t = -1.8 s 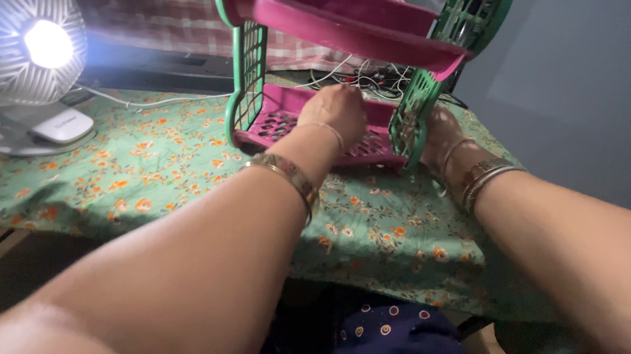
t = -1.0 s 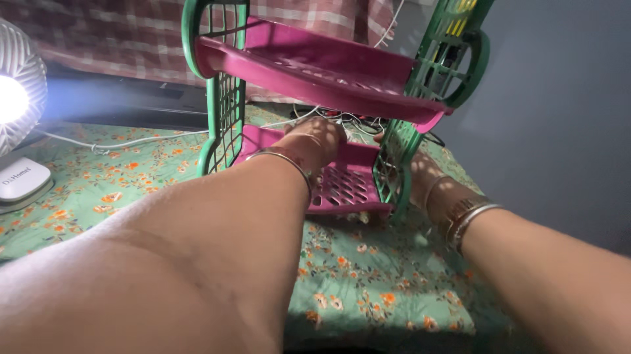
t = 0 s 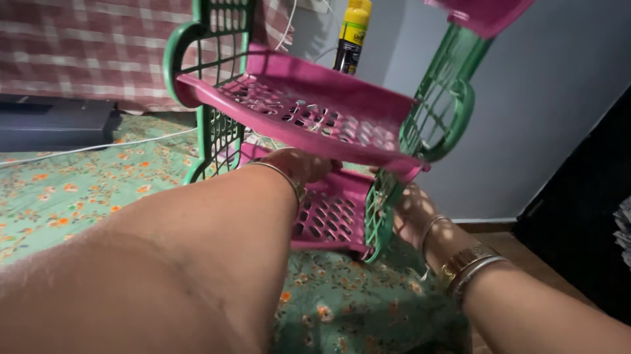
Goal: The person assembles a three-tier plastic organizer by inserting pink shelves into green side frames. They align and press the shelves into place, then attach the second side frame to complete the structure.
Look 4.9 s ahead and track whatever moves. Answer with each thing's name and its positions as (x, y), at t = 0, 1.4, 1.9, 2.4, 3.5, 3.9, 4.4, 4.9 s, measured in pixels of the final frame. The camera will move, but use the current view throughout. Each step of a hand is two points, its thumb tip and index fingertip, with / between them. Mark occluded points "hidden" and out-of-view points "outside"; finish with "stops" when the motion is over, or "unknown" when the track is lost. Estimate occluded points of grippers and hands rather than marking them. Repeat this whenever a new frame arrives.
green lattice side frame: (426, 133) (423, 130) (425, 122) (423, 125) (428, 118) (416, 122) (440, 123) (418, 159)
pink perforated shelf: (311, 206) (293, 216) (293, 216) (293, 216) (293, 216) (272, 219) (266, 216) (263, 217)
left hand: (329, 168)/(338, 171) (327, 153)/(349, 144) (348, 154)/(348, 133) (329, 169)/(329, 159) (294, 203)/(294, 182) (229, 216)/(197, 204) (241, 203)/(169, 182) (248, 206)/(169, 185)
right hand: (387, 183)/(381, 186) (375, 190)/(373, 171) (377, 188)/(371, 177) (371, 190)/(369, 177) (374, 208)/(366, 175) (371, 197)/(354, 172) (394, 156)/(387, 165) (396, 154)/(387, 166)

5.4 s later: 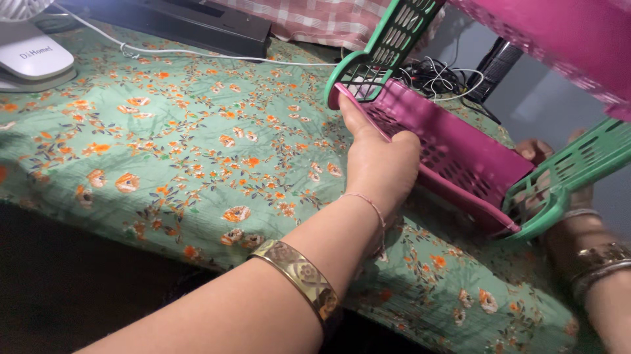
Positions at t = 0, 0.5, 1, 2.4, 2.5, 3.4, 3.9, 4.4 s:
green lattice side frame: (592, 159) (594, 157) (595, 153) outside outside outside outside outside
pink perforated shelf: (434, 155) (439, 157) (442, 158) (448, 169) (454, 170) (505, 181) (494, 180) (494, 180)
pink perforated shelf: (557, 41) (557, 41) (557, 41) (557, 41) (557, 41) (557, 41) (539, 16) (550, 16)
left hand: (404, 138)/(330, 93) (408, 139)/(333, 94) (413, 143)/(338, 92) (414, 158)/(350, 145) (427, 172)/(373, 160) (425, 111)/(353, 110) outside/(604, 20) outside/(612, 34)
right hand: (586, 139)/(540, 159) (572, 132)/(541, 165) (555, 136)/(541, 165) (505, 219)/(488, 229) (508, 222)/(488, 233) outside outside outside

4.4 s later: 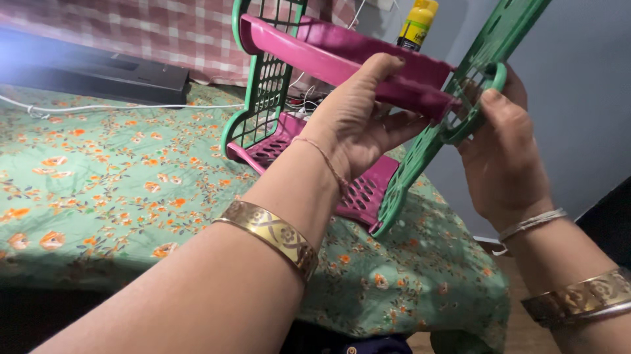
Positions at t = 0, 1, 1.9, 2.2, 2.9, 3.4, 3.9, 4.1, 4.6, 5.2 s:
green lattice side frame: (468, 98) (474, 98) (473, 98) (470, 97) (469, 92) (463, 100) (460, 94) (449, 97) (451, 101) (462, 98)
pink perforated shelf: (350, 67) (346, 64) (344, 66) (343, 67) (332, 59) (332, 53) (381, 67) stops
pink perforated shelf: (522, 3) (522, 3) (522, 3) (522, 3) (522, 3) (522, 3) (522, 3) (522, 3) outside outside
left hand: (398, 61)/(404, 71) (401, 66)/(404, 74) (401, 71)/(404, 83) (402, 73)/(409, 83) (398, 55)/(402, 71) (391, 65)/(395, 74) (410, 19)/(399, 67) (436, 13)/(423, 48) outside outside
right hand: (489, 85)/(455, 85) (511, 89)/(473, 86) (503, 99)/(471, 87) (500, 97)/(468, 82) (557, 63)/(490, 52) outside outside outside outside outside

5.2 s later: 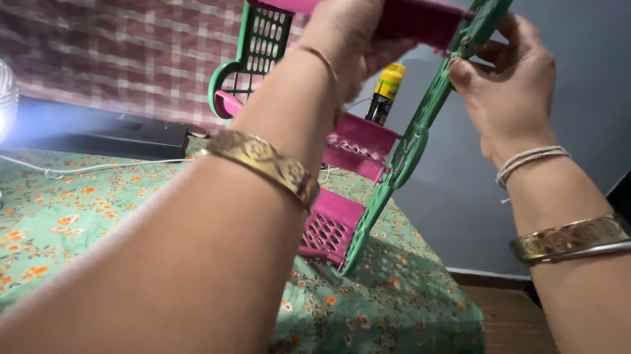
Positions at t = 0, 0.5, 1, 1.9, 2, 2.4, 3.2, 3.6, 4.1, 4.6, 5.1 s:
pink perforated shelf: (333, 138) (333, 138) (333, 138) (304, 136) (303, 135) (302, 137) (301, 132) (308, 132) (311, 132) (307, 123) (306, 123)
pink perforated shelf: (375, 18) (378, 33) (392, 92) stops
left hand: outside outside/(400, 26) (283, 110)/(240, 117) (361, 136)/(368, 141) (361, 135)/(369, 140) (366, 135)/(372, 142) (370, 136)/(383, 146) (369, 133)/(386, 149) (371, 126)/(385, 147) (365, 125)/(371, 133) (367, 128)/(369, 140)
right hand: (453, 65)/(474, 22) (435, 71)/(450, 37) (418, 107)/(434, 78) (437, 123)/(419, 120) (434, 124)/(417, 125) (424, 125)/(409, 123) (430, 117)/(411, 128) (420, 115)/(400, 120) (415, 119)/(405, 113) (394, 124)/(395, 108) (417, 122)/(402, 124)

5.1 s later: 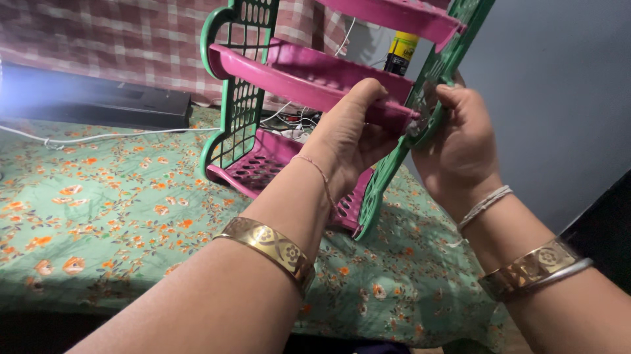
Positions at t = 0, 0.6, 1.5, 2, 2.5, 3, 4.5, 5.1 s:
green lattice side frame: (426, 103) (421, 98) (408, 99) (414, 89) (421, 87) (420, 84) (420, 67) (406, 72)
pink perforated shelf: (315, 84) (308, 87) (299, 83) (269, 78) stops
pink perforated shelf: (399, 16) (399, 16) (399, 16) outside outside outside outside outside
left hand: (384, 91)/(386, 105) (393, 98)/(400, 112) (393, 76)/(391, 131) outside outside outside outside/(359, 2) outside
right hand: (443, 84)/(426, 86) (444, 77)/(421, 88) (412, 74)/(403, 74) (410, 44)/outside (416, 69)/outside (412, 74)/outside outside outside

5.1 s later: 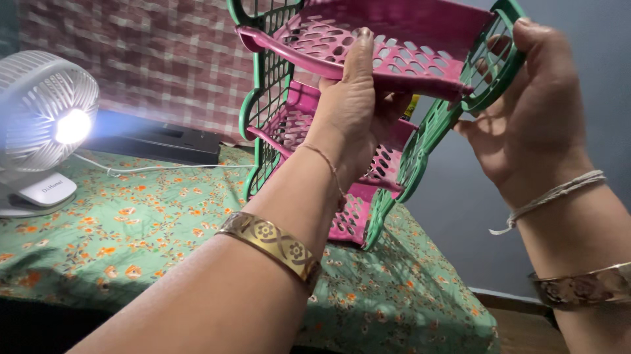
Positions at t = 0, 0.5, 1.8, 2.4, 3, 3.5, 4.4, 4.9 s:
left hand: (365, 35)/(359, 57) (378, 40)/(350, 58) (396, 40)/(350, 61) (391, 31)/(351, 62) (405, 46)/(401, 63) (409, 58)/(409, 68) (421, 56)/(431, 67) (427, 57)/(437, 81)
right hand: (526, 20)/(479, 23) (533, 20)/(482, 31) (541, 18)/(491, 30) (529, 14)/(474, 27) (526, 17)/(464, 15) (531, 17)/(473, 19) (514, 19)/(479, 36) (472, 47)/(459, 35)

